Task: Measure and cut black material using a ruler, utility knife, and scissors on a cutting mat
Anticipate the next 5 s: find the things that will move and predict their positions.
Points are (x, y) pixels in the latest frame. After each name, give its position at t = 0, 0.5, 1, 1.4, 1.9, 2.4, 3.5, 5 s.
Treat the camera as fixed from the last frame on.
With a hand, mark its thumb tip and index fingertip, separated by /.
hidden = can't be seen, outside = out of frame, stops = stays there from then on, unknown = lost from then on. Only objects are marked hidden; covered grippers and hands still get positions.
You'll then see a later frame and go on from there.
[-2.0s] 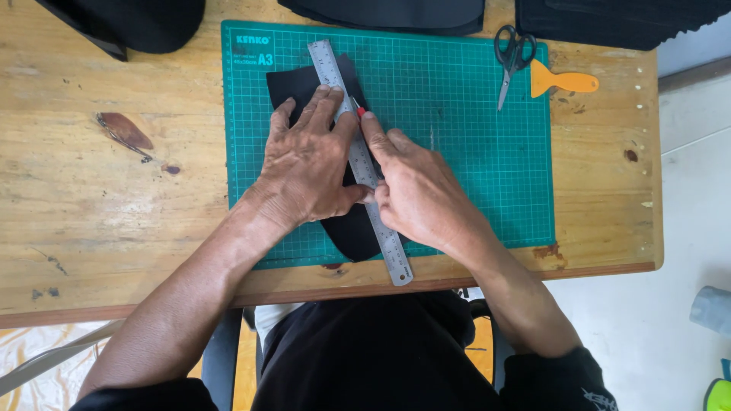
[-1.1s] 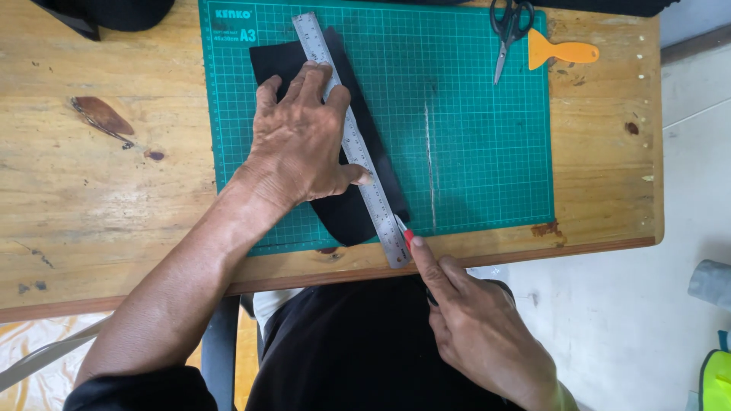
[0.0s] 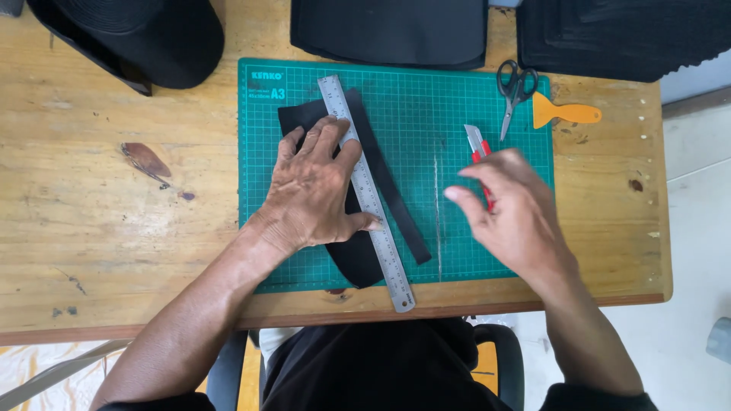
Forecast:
steel ruler: (367, 193) (367, 193) (354, 185) (345, 188) (348, 200) (345, 199) (355, 198) (347, 184)
black-handled scissors: (513, 97) (513, 97) (513, 97) (513, 97) (513, 97) (513, 97) (513, 97) (514, 118)
narrow black fabric strip: (383, 178) (409, 159) (437, 146) (433, 155) (428, 178) (417, 175) (411, 171) (411, 171)
left hand: (377, 230)/(355, 154) (380, 226)/(348, 164) (359, 177)/(341, 115) (342, 152)/(339, 94) (370, 119)/(358, 82) (360, 113)/(357, 84) (358, 109)/(349, 89) (335, 95)/(342, 99)
right hand: (448, 193)/(463, 172) (413, 157)/(414, 167) (438, 148)/(442, 159) (434, 163)/(419, 137) (385, 126)/(389, 105) (375, 110)/(375, 117) (438, 94)/(428, 91) (532, 132)/(530, 111)

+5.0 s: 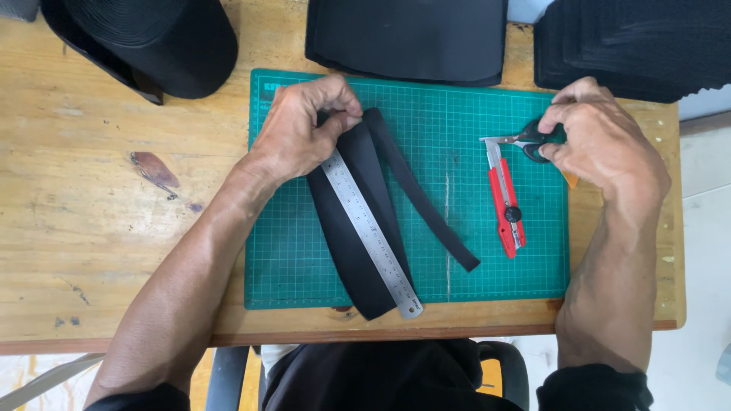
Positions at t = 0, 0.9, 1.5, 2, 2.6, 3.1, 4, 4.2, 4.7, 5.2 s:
black-handled scissors: (525, 139) (395, 167) (381, 162) (376, 159) (375, 159) (376, 157) (379, 161) (397, 178) (398, 85) (403, 161)
narrow black fabric strip: (415, 194) (400, 190) (396, 201) (394, 200) (393, 200) (394, 199) (392, 209) (390, 200) stops
left hand: (347, 117)/(354, 122) (345, 113)/(328, 83) (350, 115)/(330, 84) (349, 114)/(326, 85) (349, 115)/(327, 89) (352, 117)/(329, 90) (357, 118)/(343, 107) (352, 114)/(335, 96) (354, 115)/(341, 101) (352, 117)/(354, 102)
right hand: (544, 155)/(543, 134) (402, 183)/(418, 205) (384, 177)/(395, 200) (381, 172)/(392, 194) (380, 173)/(393, 193) (381, 170)/(396, 192) (385, 173)/(405, 195) (405, 195)/(426, 213) (388, 119)/(404, 96) (413, 162)/(422, 199)

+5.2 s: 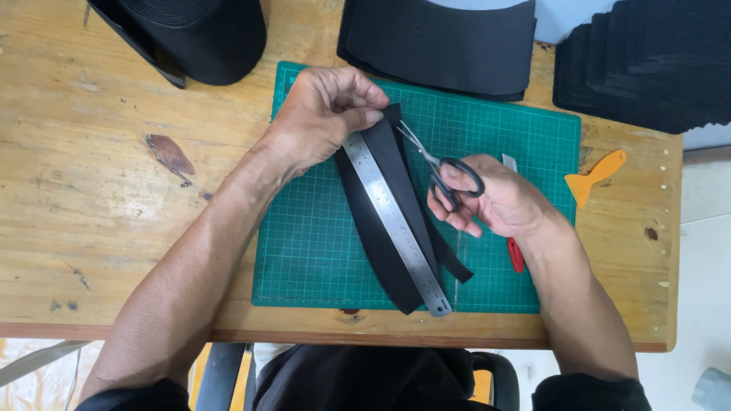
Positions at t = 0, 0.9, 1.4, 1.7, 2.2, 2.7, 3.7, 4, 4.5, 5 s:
black-handled scissors: (439, 167) (413, 156) (411, 156) (410, 154) (409, 156) (409, 154) (470, 142) (452, 139) (434, 140) (434, 140)
narrow black fabric strip: (419, 203) (423, 203) (421, 203) (421, 204) (421, 204) (422, 205) (467, 178) (474, 167) (478, 152) (543, 149)
left hand: (381, 118)/(386, 104) (385, 115)/(372, 95) (384, 115)/(372, 97) (387, 116)/(373, 98) (385, 116)/(373, 99) (387, 118)/(373, 101) (376, 118)/(379, 87) (366, 122)/(354, 88) stops
right hand: (444, 168)/(446, 207) (407, 171)/(415, 194) (403, 173)/(421, 197) (400, 172)/(423, 195) (399, 172)/(416, 195) (398, 171)/(416, 195) (462, 171)/(488, 145) (442, 165)/(473, 143) (491, 127)/(487, 125) (574, 107)/(568, 101)

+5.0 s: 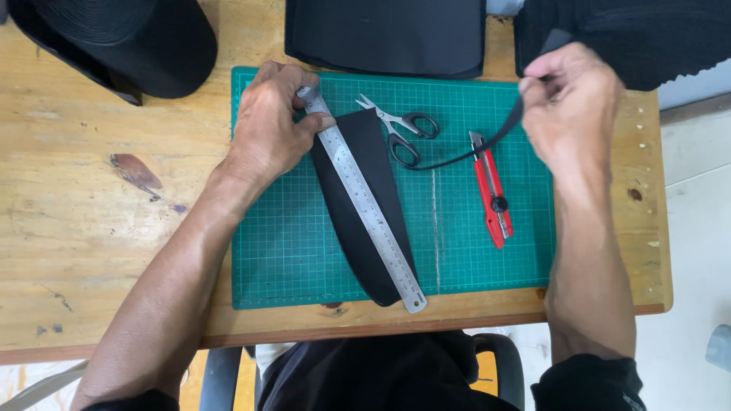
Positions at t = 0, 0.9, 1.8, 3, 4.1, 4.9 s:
steel ruler: (362, 199) (369, 204) (361, 205) (382, 198) (484, 176) (485, 159)
wide black fabric piece: (362, 204) (362, 204) (362, 204) (359, 195) (338, 188) (344, 79)
narrow black fabric strip: (508, 123) (642, 395) hidden hidden hidden hidden
left hand: (330, 124)/(315, 86) (343, 160)/(333, 90) (331, 188)/(334, 114) (334, 187)/(343, 104) (319, 127)/(307, 106) (279, 44)/(273, 59)
right hand: (533, 78)/(525, 72) (657, 353)/(647, 361) (613, 221)/(648, 246) (397, 233)/(400, 209) (502, 194)/(501, 181) (445, 153)/(450, 155)

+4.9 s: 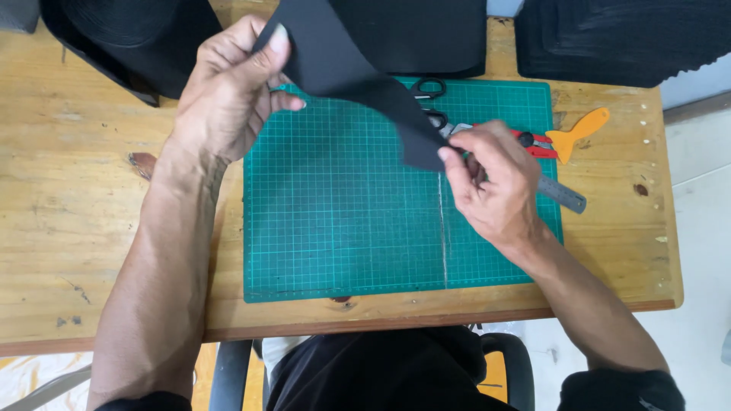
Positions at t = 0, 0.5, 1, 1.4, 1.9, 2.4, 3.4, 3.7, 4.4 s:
orange plastic scraper: (576, 135) (576, 135) (576, 135) (576, 135) (576, 135) (578, 138) (584, 136) (557, 122) (380, 166)
wide black fabric piece: (348, 74) (334, 166) (334, 161) (337, 180) (341, 186) (335, 182) (330, 184) (322, 175) (312, 180)
left hand: (286, 41)/(280, 56) (311, 147)/(319, 87) (314, 121)/(316, 74) (306, 152)/(319, 128) (350, 178)/(345, 157) (342, 173)/(339, 156) (336, 172)/(341, 159) (324, 154)/(346, 151) (325, 170)/(334, 161)
right hand: (447, 146)/(452, 148) (384, 239)/(393, 214) (417, 193)/(426, 171) (423, 178)/(429, 176) (466, 158)/(461, 150) (583, 165)/(581, 160) (586, 144)/(599, 140) (564, 139)/(566, 83) (385, 175)/(392, 186)

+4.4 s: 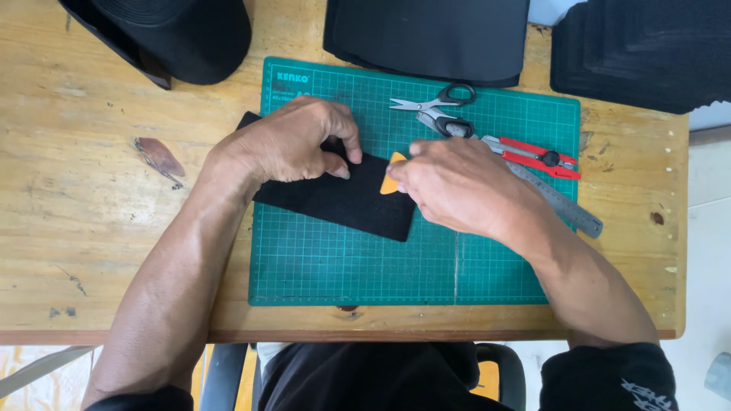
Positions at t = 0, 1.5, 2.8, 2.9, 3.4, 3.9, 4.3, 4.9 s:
orange plastic scraper: (402, 175) (367, 194) (413, 156) (425, 167) (417, 196) (410, 219) (411, 188) (410, 208)
wide black fabric piece: (329, 183) (329, 177) (351, 219) (352, 219) (352, 219) (352, 219) (358, 183) (360, 178)
left hand: (343, 173)/(354, 164) (349, 170)/(363, 162) (342, 199)/(364, 154) (344, 197)/(366, 153) (347, 197)/(367, 152) (346, 194)/(366, 148) (344, 158)/(353, 157) (349, 178)/(353, 141)
right hand: (407, 185)/(412, 196) (378, 207)/(364, 196) (420, 170)/(427, 183) (438, 177)/(433, 188) (440, 210)/(426, 212) (433, 233)/(411, 230) (429, 201)/(418, 200) (430, 222)/(419, 221)

